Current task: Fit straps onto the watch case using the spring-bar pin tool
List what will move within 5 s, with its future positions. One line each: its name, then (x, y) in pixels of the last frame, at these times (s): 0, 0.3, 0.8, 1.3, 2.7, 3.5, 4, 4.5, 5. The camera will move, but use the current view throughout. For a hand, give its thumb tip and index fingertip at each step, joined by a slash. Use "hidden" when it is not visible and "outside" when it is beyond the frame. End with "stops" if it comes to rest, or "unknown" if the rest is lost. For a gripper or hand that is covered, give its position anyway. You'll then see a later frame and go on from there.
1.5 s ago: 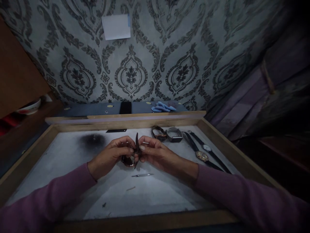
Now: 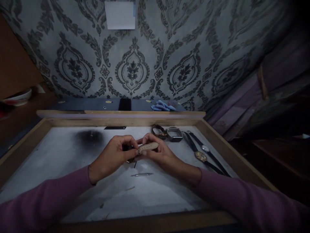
wristwatch with dark brown leather strap: (132, 153) (132, 155) (132, 156) (132, 156) (134, 155) (135, 157) (135, 156) (138, 150) (140, 148)
left hand: (141, 152)/(137, 153) (141, 152)/(137, 154) (138, 154)/(137, 155) (137, 153)/(136, 155) (138, 147)/(133, 147) (139, 154)/(130, 152) (140, 148)/(134, 147) (136, 157)/(135, 151) (134, 154)/(130, 144)
right hand: (141, 151)/(144, 145) (140, 153)/(144, 149) (138, 156)/(140, 151) (139, 152)/(141, 150) (137, 155)/(138, 153) (137, 156)/(139, 154) (139, 151)/(136, 145) (146, 140)/(147, 140) (147, 139)/(151, 140)

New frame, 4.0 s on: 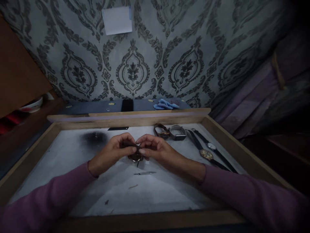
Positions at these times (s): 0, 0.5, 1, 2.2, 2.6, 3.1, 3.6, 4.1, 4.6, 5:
wristwatch with dark brown leather strap: (136, 155) (139, 149) (141, 147) (137, 159) (137, 150) (137, 152) (137, 152) (137, 156) (139, 157) (140, 152)
left hand: (140, 147)/(135, 146) (137, 156)/(136, 150) (135, 153)/(132, 144) (135, 159)/(137, 160) (132, 151)/(133, 150) (133, 151)/(135, 148) (138, 153)/(137, 150) (139, 157)/(138, 156) (139, 157)/(138, 156) (134, 152)/(135, 152)
right hand: (139, 150)/(137, 144) (146, 139)/(147, 140) (146, 138)/(152, 139) (137, 160)/(141, 160) (138, 153)/(142, 151) (141, 152)/(142, 151) (140, 152)/(142, 151) (139, 157)/(143, 156) (142, 156)/(146, 155) (145, 142)/(148, 144)

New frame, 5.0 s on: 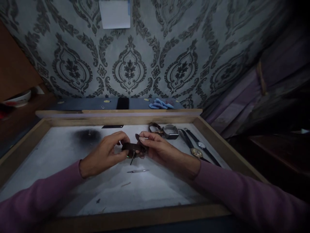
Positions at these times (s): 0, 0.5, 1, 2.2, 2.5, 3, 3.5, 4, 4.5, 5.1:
wristwatch with dark brown leather strap: (134, 150) (134, 152) (133, 153) (129, 154) (126, 152) (124, 152) (124, 153) stops
left hand: (128, 150)/(129, 150) (141, 158)/(141, 154) (137, 158)/(140, 157) (138, 152)/(135, 154) (135, 147)/(128, 149) (134, 146)/(131, 146) (134, 150)/(129, 149) (136, 149)/(128, 151) (135, 150)/(128, 151) (134, 151)/(126, 153)
right hand: (139, 140)/(142, 142) (139, 139)/(142, 144) (138, 142)/(141, 149) (136, 142)/(139, 148) (135, 148)/(139, 144) (136, 146)/(136, 143) (135, 149)/(132, 143) (134, 151)/(132, 145) (134, 152)/(132, 146) (137, 156)/(130, 147)

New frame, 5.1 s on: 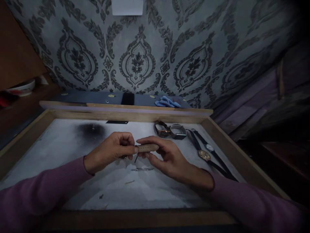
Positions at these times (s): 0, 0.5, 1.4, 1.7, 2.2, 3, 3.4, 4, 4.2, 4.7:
wristwatch with dark brown leather strap: (129, 153) (133, 155) (136, 160) (135, 159) (132, 152) (140, 145) (140, 150) (138, 152) (137, 152) (139, 156)
left hand: (141, 149)/(132, 151) (145, 156)/(138, 157) (139, 157)/(140, 158) (139, 158)/(139, 158) (128, 146)/(133, 142) (135, 148)/(134, 145) (135, 148)/(137, 150) (138, 154)/(135, 149) (138, 158)/(136, 152) (137, 159)/(139, 158)
right hand: (144, 155)/(137, 145) (138, 157)/(136, 153) (141, 160)/(137, 140) (136, 163)/(133, 141) (139, 155)/(137, 148) (148, 137)/(150, 141) (144, 144)/(152, 151) (143, 151)/(141, 144) (142, 152)/(142, 149) (141, 156)/(142, 158)

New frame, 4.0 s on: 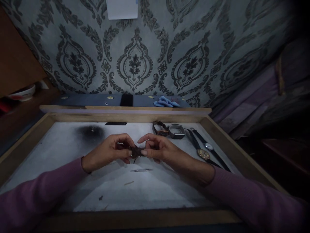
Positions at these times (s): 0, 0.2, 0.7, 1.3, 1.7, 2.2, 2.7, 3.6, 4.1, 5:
wristwatch with dark brown leather strap: (136, 153) (135, 152) (137, 157) (142, 152) (141, 154) (142, 154) (141, 153) (139, 158) (139, 153) (142, 155)
left hand: (136, 154)/(134, 150) (136, 159)/(134, 153) (135, 159)/(137, 159) (140, 147)/(143, 146) (143, 151)/(143, 147) (141, 151)/(142, 149) (140, 152)/(140, 152) (139, 158)/(140, 158) (139, 150)/(139, 151) (150, 151)/(143, 152)
right hand: (140, 152)/(139, 145) (140, 152)/(140, 150) (139, 156)/(140, 158) (144, 145)/(148, 149) (143, 145)/(148, 149) (143, 147)/(149, 151) (144, 146)/(147, 143) (142, 153)/(145, 152) (142, 148)/(142, 145) (143, 147)/(141, 139)

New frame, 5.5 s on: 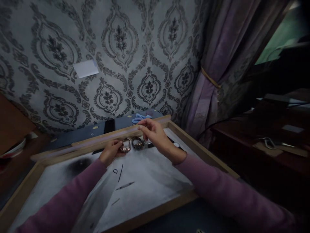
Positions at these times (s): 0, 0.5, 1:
left hand: (125, 141)/(124, 144) (129, 142)/(126, 145) (130, 152)/(131, 146)
right hand: (138, 127)/(139, 125) (138, 132)/(137, 132) (139, 130)/(139, 129)

